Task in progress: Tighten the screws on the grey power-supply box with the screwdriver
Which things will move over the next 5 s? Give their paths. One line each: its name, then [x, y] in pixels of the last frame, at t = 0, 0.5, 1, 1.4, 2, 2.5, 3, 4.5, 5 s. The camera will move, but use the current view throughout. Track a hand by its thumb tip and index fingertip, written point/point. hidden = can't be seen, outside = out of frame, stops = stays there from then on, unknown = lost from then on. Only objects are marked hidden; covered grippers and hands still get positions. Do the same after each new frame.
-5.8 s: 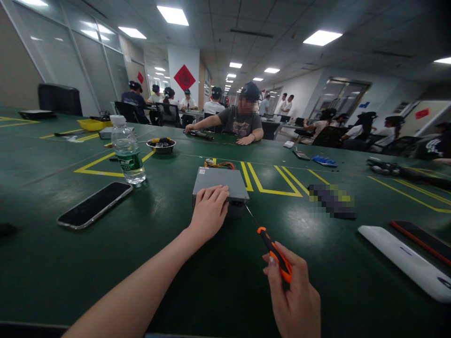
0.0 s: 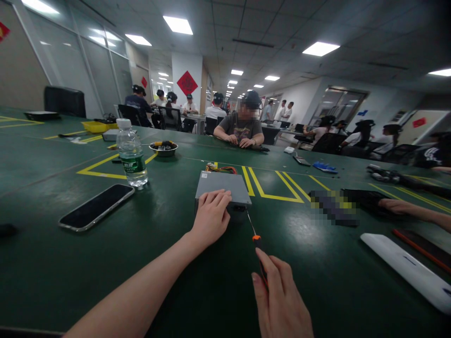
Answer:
right hand: [257, 276]/[259, 250] [262, 275]/[260, 248] [258, 274]/[263, 248] [261, 273]/[263, 249] [264, 274]/[270, 252] [263, 272]/[262, 251] [262, 270]/[267, 247] [254, 275]/[257, 250] [258, 272]/[263, 251]

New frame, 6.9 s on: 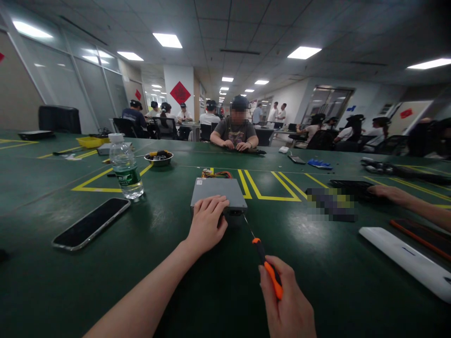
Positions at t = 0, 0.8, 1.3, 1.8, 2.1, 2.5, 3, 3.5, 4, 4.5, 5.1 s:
orange and black screwdriver: [262, 253] [261, 252] [260, 250] [256, 250] [265, 246] [266, 246] [258, 247] [260, 244] [266, 245] [263, 248] [258, 247]
right hand: [262, 274]/[264, 259] [260, 275]/[260, 255] [260, 274]/[262, 252] [257, 275]/[257, 251] [264, 270]/[265, 250] [266, 271]/[264, 249] [261, 273]/[258, 250] [265, 271]/[261, 246] [266, 266]/[269, 247] [263, 271]/[264, 246] [262, 276]/[262, 249]

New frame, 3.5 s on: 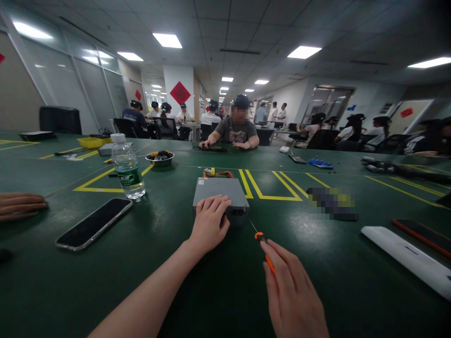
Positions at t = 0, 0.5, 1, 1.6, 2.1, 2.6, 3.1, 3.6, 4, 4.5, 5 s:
orange and black screwdriver: [264, 244] [270, 244] [267, 247] [262, 247] [263, 247] [267, 248] [254, 250] [250, 249] [243, 246] [247, 247] [249, 254]
right hand: [269, 270]/[265, 246] [270, 266]/[273, 247] [267, 270]/[267, 246] [266, 276]/[265, 249] [269, 273]/[265, 251] [271, 272]/[270, 252] [258, 273]/[255, 253] [255, 272]/[252, 252] [247, 267]/[241, 256] [252, 292]/[245, 273] [254, 294]/[253, 271]

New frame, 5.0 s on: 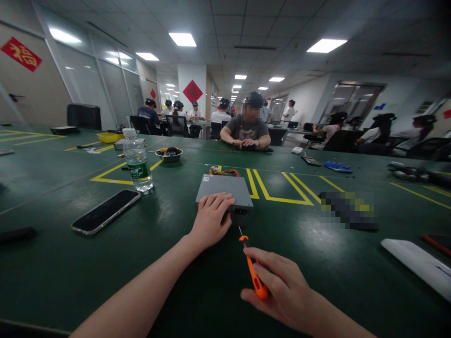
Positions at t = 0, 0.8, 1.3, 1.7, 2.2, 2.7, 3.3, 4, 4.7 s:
right hand: [249, 295]/[250, 271] [245, 295]/[244, 280] [251, 289]/[246, 278] [252, 290]/[241, 277] [248, 296]/[240, 276] [254, 290]/[241, 272] [259, 276]/[246, 269] [244, 281]/[241, 271] [250, 271]/[250, 268]

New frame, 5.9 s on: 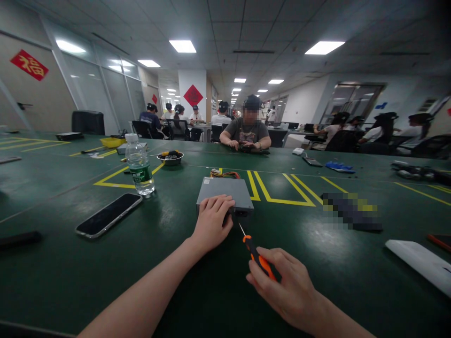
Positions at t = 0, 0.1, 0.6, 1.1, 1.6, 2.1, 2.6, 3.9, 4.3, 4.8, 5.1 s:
orange and black screwdriver: [253, 250] [251, 250] [251, 250] [255, 246] [258, 244] [262, 245] [258, 250] [255, 251] [242, 252] [247, 253] [271, 259]
right hand: [255, 272]/[249, 266] [255, 277]/[247, 267] [255, 272]/[248, 268] [262, 266]/[254, 263] [261, 264]/[254, 264] [264, 255]/[265, 251] [260, 259]/[262, 260] [253, 253]/[256, 252] [244, 264]/[237, 257] [250, 263]/[247, 255] [271, 269]/[268, 259]

